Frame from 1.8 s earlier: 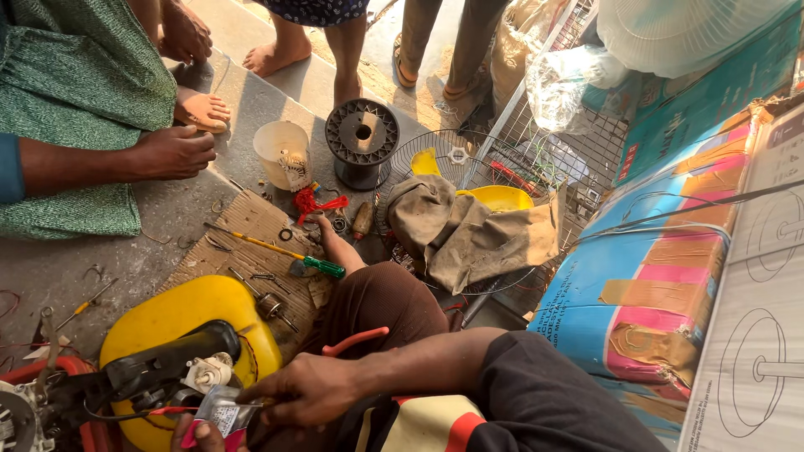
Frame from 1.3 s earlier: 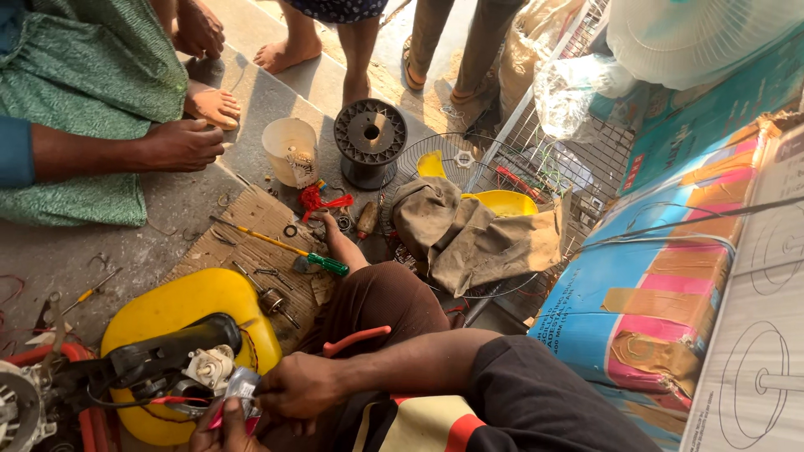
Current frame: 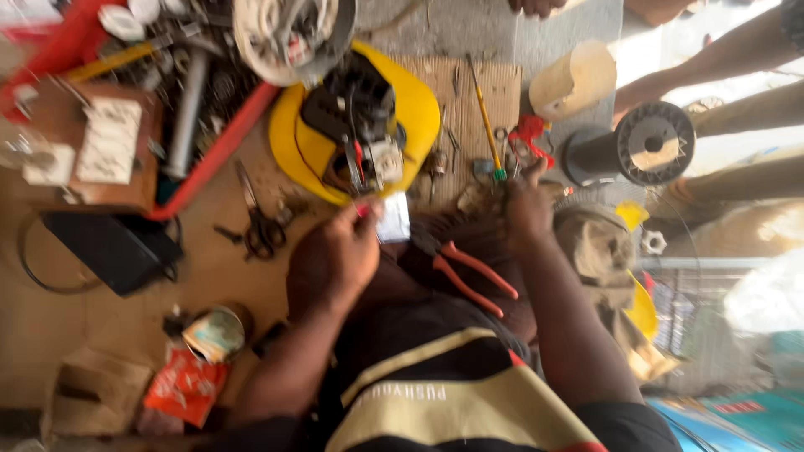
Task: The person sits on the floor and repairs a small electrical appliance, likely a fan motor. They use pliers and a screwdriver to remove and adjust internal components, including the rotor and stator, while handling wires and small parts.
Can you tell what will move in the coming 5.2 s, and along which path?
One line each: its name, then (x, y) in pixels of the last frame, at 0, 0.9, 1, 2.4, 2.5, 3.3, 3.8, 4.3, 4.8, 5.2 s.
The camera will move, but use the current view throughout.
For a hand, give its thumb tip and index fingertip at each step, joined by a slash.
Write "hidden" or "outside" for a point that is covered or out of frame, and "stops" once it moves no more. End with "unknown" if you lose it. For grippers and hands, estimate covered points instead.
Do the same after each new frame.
small silver and pink sachet: (389, 217) (406, 214) (404, 212) (399, 234) (390, 228) (393, 228) (389, 211) (398, 212) (411, 193) (403, 206)
short yellow-handled screwdriver: hidden hidden hidden (463, 160) (441, 182) (422, 207) (417, 195) (433, 174) (449, 177) (436, 188)
left hand: (380, 205)/(384, 203) (395, 212)/(398, 199) (394, 212)/(395, 199) (398, 237)/(393, 233) (386, 226)/(387, 214) (391, 221)/(392, 207) (389, 206)/(387, 195) (395, 188)/(396, 178) (409, 182)/(415, 180) (402, 198)/(399, 199)
right hand: (472, 177)/(464, 186) (412, 222)/(403, 235) (406, 220)/(399, 235) (457, 167)/(461, 165) (424, 203)/(431, 197) (414, 215)/(413, 205) (407, 197)/(417, 199) (419, 196)/(411, 190) (421, 190)/(426, 182) (417, 198)/(412, 202)

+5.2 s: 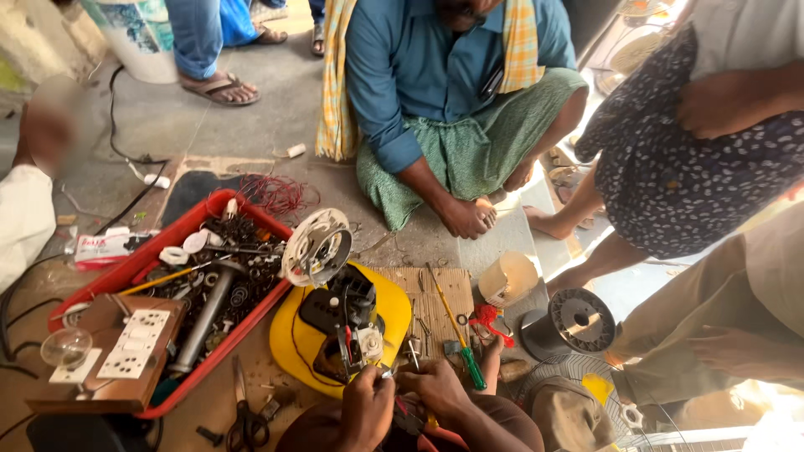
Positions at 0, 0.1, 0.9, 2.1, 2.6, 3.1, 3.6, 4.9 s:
small silver and pink sachet: (388, 383) (384, 374) hidden hidden (398, 361) (387, 384) (395, 376) (381, 372)
short yellow-handled screwdriver: (416, 364) (413, 356) (414, 367) (416, 357) (432, 351) (420, 362) hidden (430, 372)
left hand: (387, 375)/(384, 377) (386, 374)/(384, 378) (389, 367)/(388, 366) (396, 362)/(391, 377) (403, 374)/(399, 394) (384, 368)/(387, 385) (397, 373)/(397, 377) (365, 368)/(363, 346)
right hand: (400, 374)/(396, 378) (399, 375)/(394, 380) (399, 368)/(402, 374) (400, 371)/(397, 373) (408, 343)/(401, 349) (394, 380)/(391, 370) (403, 350)/(405, 358) (411, 391)/(395, 383)

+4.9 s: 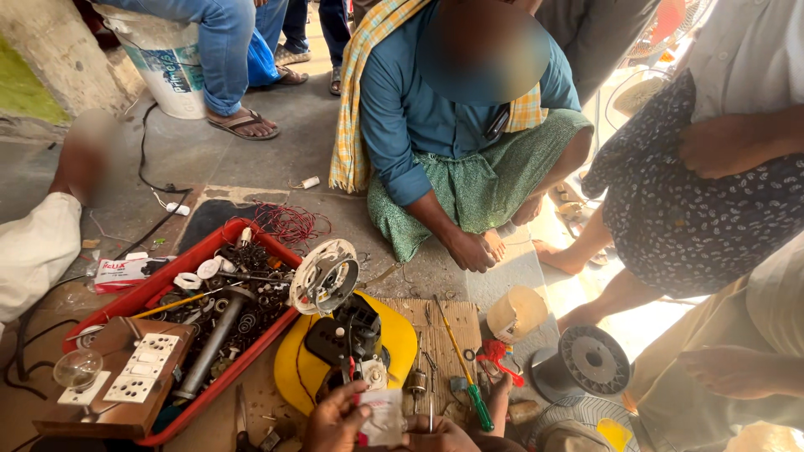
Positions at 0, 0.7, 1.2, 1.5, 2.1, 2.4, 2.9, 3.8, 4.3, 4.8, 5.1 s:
small silver and pink sachet: (381, 417) hidden hidden hidden outside stops
short yellow-handled screwdriver: (431, 418) (487, 402) (422, 415) (420, 427) (493, 379) (485, 399) (468, 441) outside outside outside outside
metal rotor with shaft: (417, 382) (417, 382) (417, 382) (417, 382) (417, 382) (433, 389) (478, 378) outside outside outside outside
left hand: (365, 412)/(364, 388) (292, 421)/(290, 411) (308, 416)/(309, 411) (364, 425)/(366, 423) (349, 382)/(352, 371) outside outside/(310, 442) (348, 438)/(348, 430) (366, 451)/(361, 433) outside/(386, 428) outside/(388, 434)
right hand: (410, 438)/(395, 429) (462, 403)/(495, 385) (397, 447)/(395, 444) outside (469, 336)/(480, 342) (411, 403)/(436, 415) (478, 392)/(502, 383) outside outside outside outside

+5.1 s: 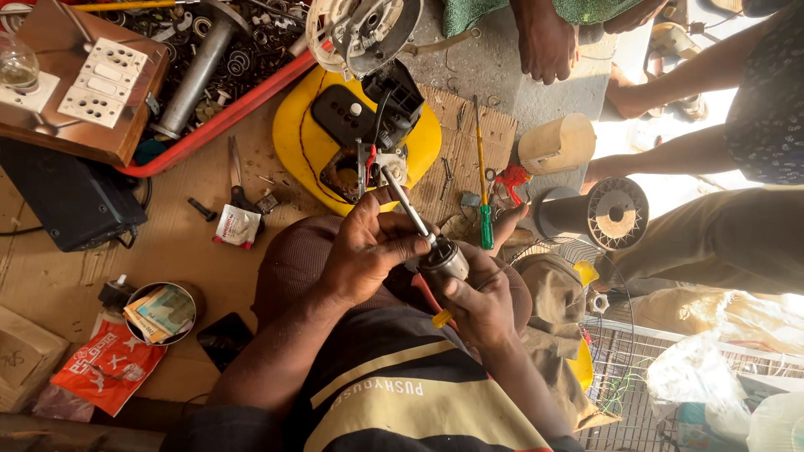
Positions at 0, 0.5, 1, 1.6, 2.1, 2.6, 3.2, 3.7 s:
short yellow-handled screwdriver: (442, 318) (440, 320) (440, 322) (442, 323) (476, 246) hidden hidden (424, 108)
metal rotor with shaft: (442, 264) (451, 272) (452, 272) (450, 274) (485, 190) (434, 193) (423, 185) (423, 185)
left hand: (423, 244)/(408, 195) (434, 254)/(424, 198) (433, 257)/(421, 204) (407, 229)/(397, 180) (232, 179)/(231, 186) (274, 187)/(274, 182) (248, 119)/(247, 129) unknown
right hand: (452, 284)/(448, 246) (471, 292)/(445, 254) (469, 294)/(444, 259) (465, 294)/(439, 262) (492, 205)/(496, 187) (430, 194)/(450, 200) (485, 177)/(481, 163) (429, 110)/(430, 91)

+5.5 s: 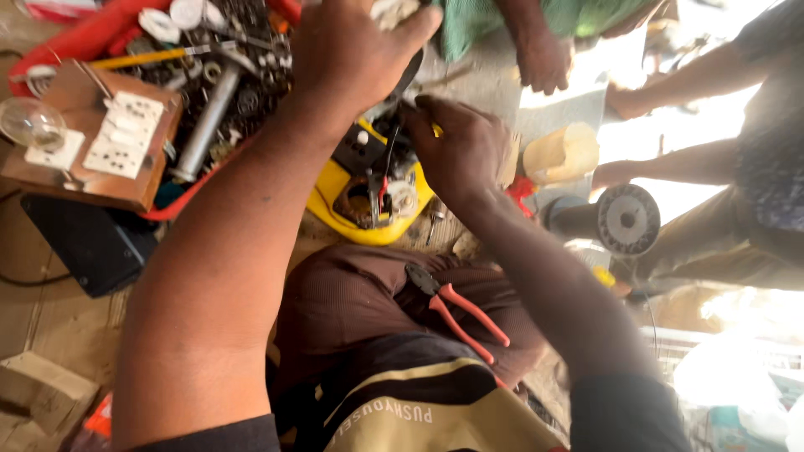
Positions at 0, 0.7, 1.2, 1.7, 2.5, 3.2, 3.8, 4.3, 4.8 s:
short yellow-handled screwdriver: (433, 128) (426, 122) (429, 121) (428, 120) (413, 121) (411, 115) (416, 117) (422, 120) (415, 97)
round white fan motor housing: (387, 31) (386, 43) hidden hidden (387, 51) (392, 53) stops
right hand: (411, 114)/(422, 104) (413, 120)/(425, 102) (416, 121)/(426, 109) (415, 118)/(428, 103) (419, 113)/(407, 143) (415, 120)/(412, 134) (422, 112)/(413, 126) (429, 110)/(424, 113) (422, 111)/(428, 102)

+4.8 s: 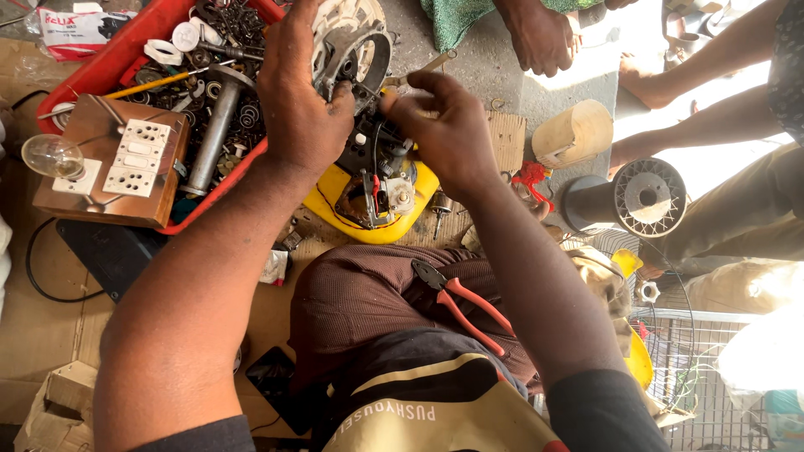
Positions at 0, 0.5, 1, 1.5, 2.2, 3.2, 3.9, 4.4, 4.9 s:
short yellow-handled screwdriver: (387, 93) (414, 117) (393, 87) (387, 94) (380, 98) (393, 93) (407, 90) (386, 83) (398, 82)
left hand: (345, 80)/(314, 0) (347, 79)/(315, 3) (351, 81)/(317, 2) (352, 74)/outside (355, 78)/(326, 7) (352, 82)/(325, 7) (356, 87)/(328, 5) (364, 109)/(334, 8) (364, 105)/(332, 10)
right hand: (393, 106)/(402, 96) (402, 124)/(406, 101) (387, 94)/(389, 81) (394, 86)/(381, 102) (386, 95)/(376, 101) (403, 80)/(403, 109) (364, 94)/(379, 70) (350, 86)/(358, 52) (354, 90)/(365, 65)

